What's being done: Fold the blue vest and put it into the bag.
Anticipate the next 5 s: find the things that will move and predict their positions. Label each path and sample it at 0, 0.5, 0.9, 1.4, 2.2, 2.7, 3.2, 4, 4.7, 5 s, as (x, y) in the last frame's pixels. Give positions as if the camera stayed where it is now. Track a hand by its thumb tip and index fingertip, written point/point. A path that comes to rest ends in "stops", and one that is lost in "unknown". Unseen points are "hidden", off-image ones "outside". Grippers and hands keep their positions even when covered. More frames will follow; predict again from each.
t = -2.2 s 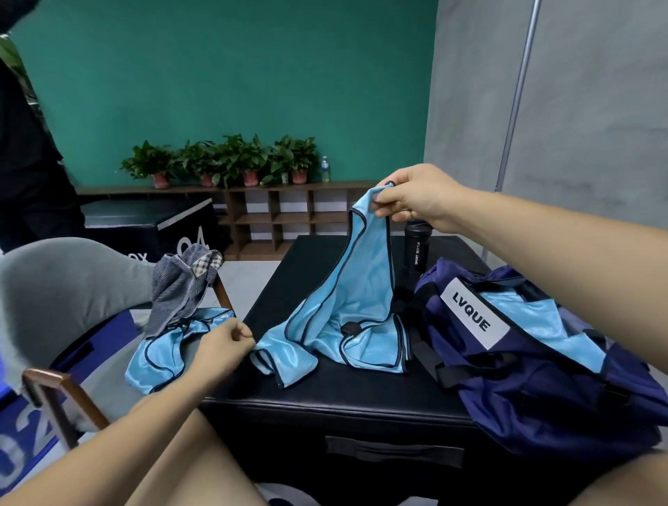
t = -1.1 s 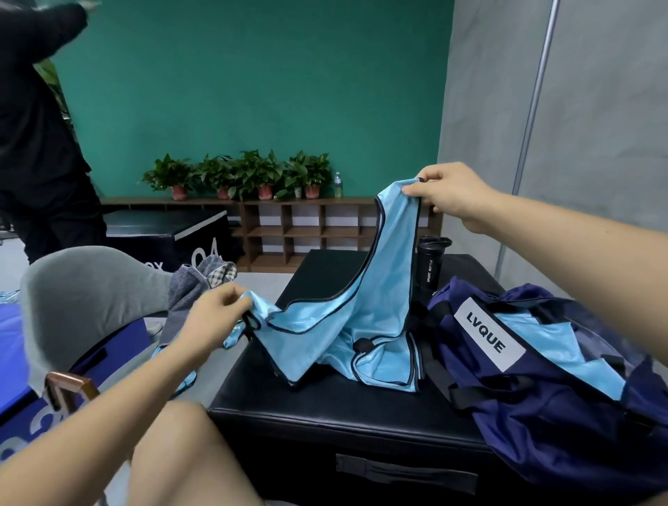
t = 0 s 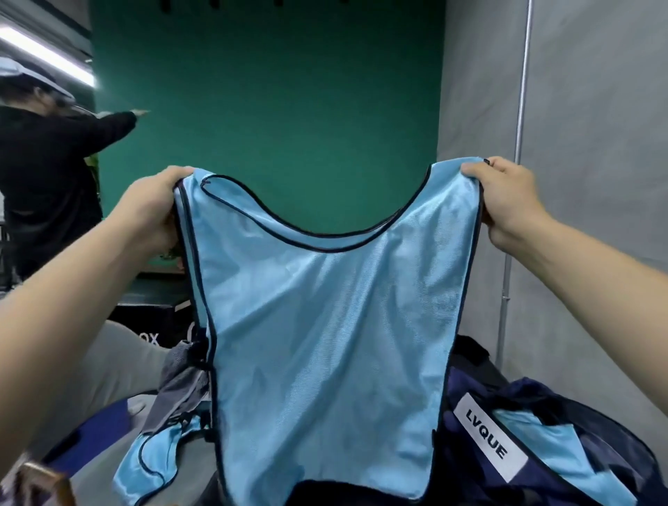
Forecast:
light blue vest with black trim: (329, 360) (332, 413) (341, 469) (345, 496) (344, 487) (343, 491) (340, 488) (339, 474) (334, 456) (332, 453)
left hand: (198, 172)/(206, 181) (234, 249)/(236, 258) (250, 311)/(248, 326) (274, 368)/(266, 375) (286, 372)/(282, 358) (292, 385)/(271, 390) (279, 375)/(274, 379) (280, 369)/(273, 369) (283, 357)/(276, 353) (280, 380)/(272, 378)
right hand: (462, 170)/(474, 175) (433, 239)/(454, 244) (407, 298)/(416, 301) (390, 333)/(398, 336) (402, 368)/(405, 368) (409, 390)/(416, 391) (411, 393)/(415, 393) (411, 377)/(412, 378) (399, 368)/(403, 367) (392, 380)/(395, 380)

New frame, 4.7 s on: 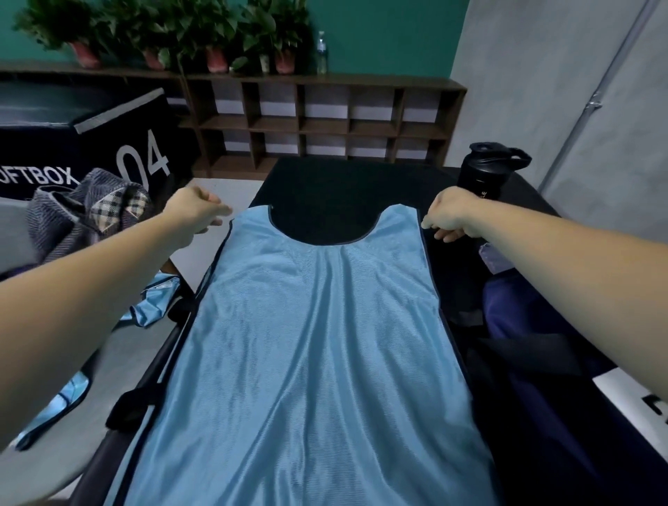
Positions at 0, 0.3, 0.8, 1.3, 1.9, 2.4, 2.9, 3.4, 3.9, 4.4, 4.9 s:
light blue vest with black trim: (322, 349) (318, 364) (315, 390) (308, 392) (308, 433) (312, 440) (309, 457) (304, 435) (308, 435) (310, 447) (311, 455)
left hand: (231, 210)/(215, 205) (222, 257)/(207, 253) (174, 377)/(139, 384) (152, 396)/(122, 406) outside outside (371, 468)/(377, 466) outside outside outside outside
right hand: (426, 226)/(431, 223) (420, 253)/(424, 251) (452, 369)/(461, 368) (465, 409)/(466, 370) (490, 474)/(486, 464) outside outside outside outside outside outside

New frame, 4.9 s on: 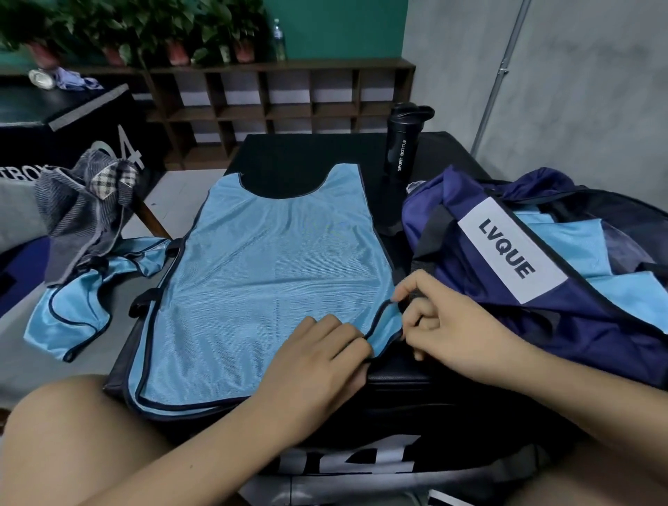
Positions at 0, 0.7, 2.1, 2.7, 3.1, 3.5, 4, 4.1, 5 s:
light blue vest with black trim: (273, 280) (278, 282) (277, 286) (279, 277) (290, 272) (289, 275) (285, 266) (283, 259) (274, 254)
left hand: (365, 355)/(360, 356) (332, 389)/(348, 374) (186, 347)/(176, 347) (221, 204)/(220, 205) (220, 179)/(217, 174) (228, 180)/(223, 180) (213, 161)/(215, 159) (205, 143)/(209, 143) (187, 149)/(183, 152)
right hand: (410, 334)/(393, 305) (416, 375)/(412, 371) (381, 371)/(401, 358) (343, 196)/(344, 197) (350, 167)/(350, 166) (345, 172)/(347, 164) (346, 150)/(350, 146) (346, 131)/(350, 129) (353, 155)/(340, 156)

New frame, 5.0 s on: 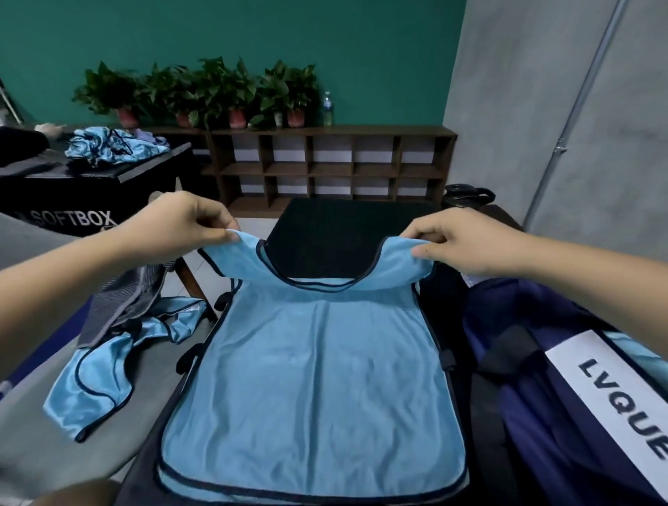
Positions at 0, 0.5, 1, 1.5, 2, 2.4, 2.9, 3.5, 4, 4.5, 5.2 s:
light blue vest with black trim: (318, 360) (315, 388) (317, 397) (315, 397) (315, 396) (316, 394) (313, 367) (332, 345) (328, 338) (332, 348) (313, 396)
left hand: (239, 236)/(235, 239) (219, 359)/(214, 360) (176, 455)/(176, 446) (188, 489)/(189, 468) (193, 384)/(178, 376) (198, 385)/(183, 389) (229, 329)/(210, 336) (335, 300)/(332, 292) (444, 376)/(419, 358) (424, 422)/(424, 406) outside
right hand: (415, 252)/(401, 253) (430, 371)/(402, 360) (474, 459)/(424, 439) (518, 500)/(481, 480) outside/(407, 486) (450, 488)/(428, 450) (448, 501)/(429, 449) (442, 502)/(428, 457) (441, 498)/(431, 457) (446, 497)/(434, 452) (436, 495)/(403, 462)

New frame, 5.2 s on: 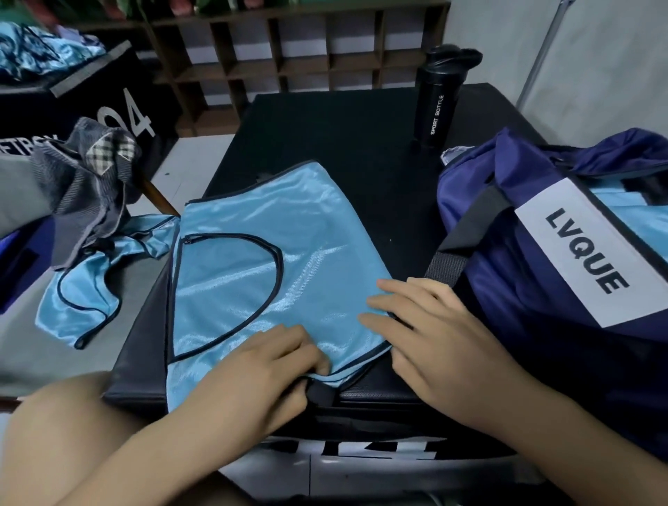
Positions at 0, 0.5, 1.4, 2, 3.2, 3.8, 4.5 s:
light blue vest with black trim: (280, 276) (271, 285) (257, 259) (237, 240) (260, 230) (253, 234) (251, 229)
left hand: (299, 384)/(324, 375) (210, 425)/(223, 398) (149, 331)/(160, 304) (145, 266)/(146, 252) (263, 229)/(264, 220) (223, 218)/(212, 197) (195, 220)/(190, 226)
right hand: (401, 347)/(371, 325) (410, 340)/(387, 335) (275, 364)/(290, 331) (355, 249)/(352, 230) (280, 213)/(274, 211) (285, 199)/(299, 173) (295, 188)/(306, 159)

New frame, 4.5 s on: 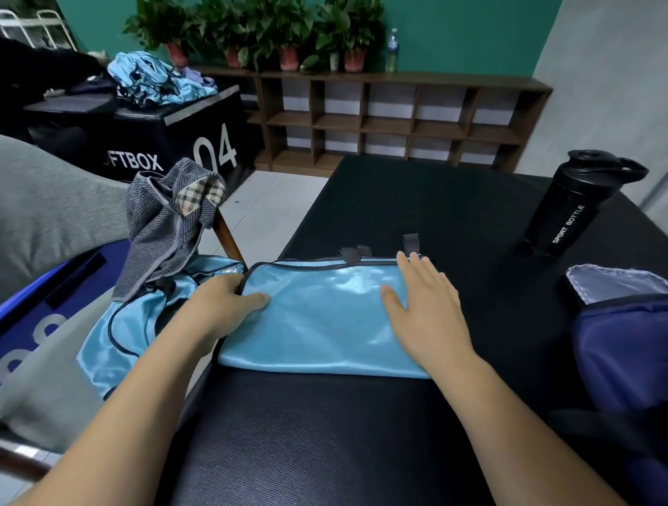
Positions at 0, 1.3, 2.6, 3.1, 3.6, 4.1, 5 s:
light blue vest with black trim: (326, 318) (352, 315) (336, 297) (334, 311) (342, 313) (343, 325) (329, 325)
left hand: (267, 294)/(260, 299) (377, 307)/(365, 266) (315, 302)/(305, 306) (317, 296)/(310, 297) (302, 280)/(296, 296) (305, 291)/(289, 301) (307, 286)/(300, 276)
right hand: (388, 283)/(404, 249) (388, 279)/(388, 260) (339, 319)/(345, 306) (353, 305)/(355, 306) (377, 275)/(397, 301) (385, 292)/(399, 301) (311, 321)/(315, 245)

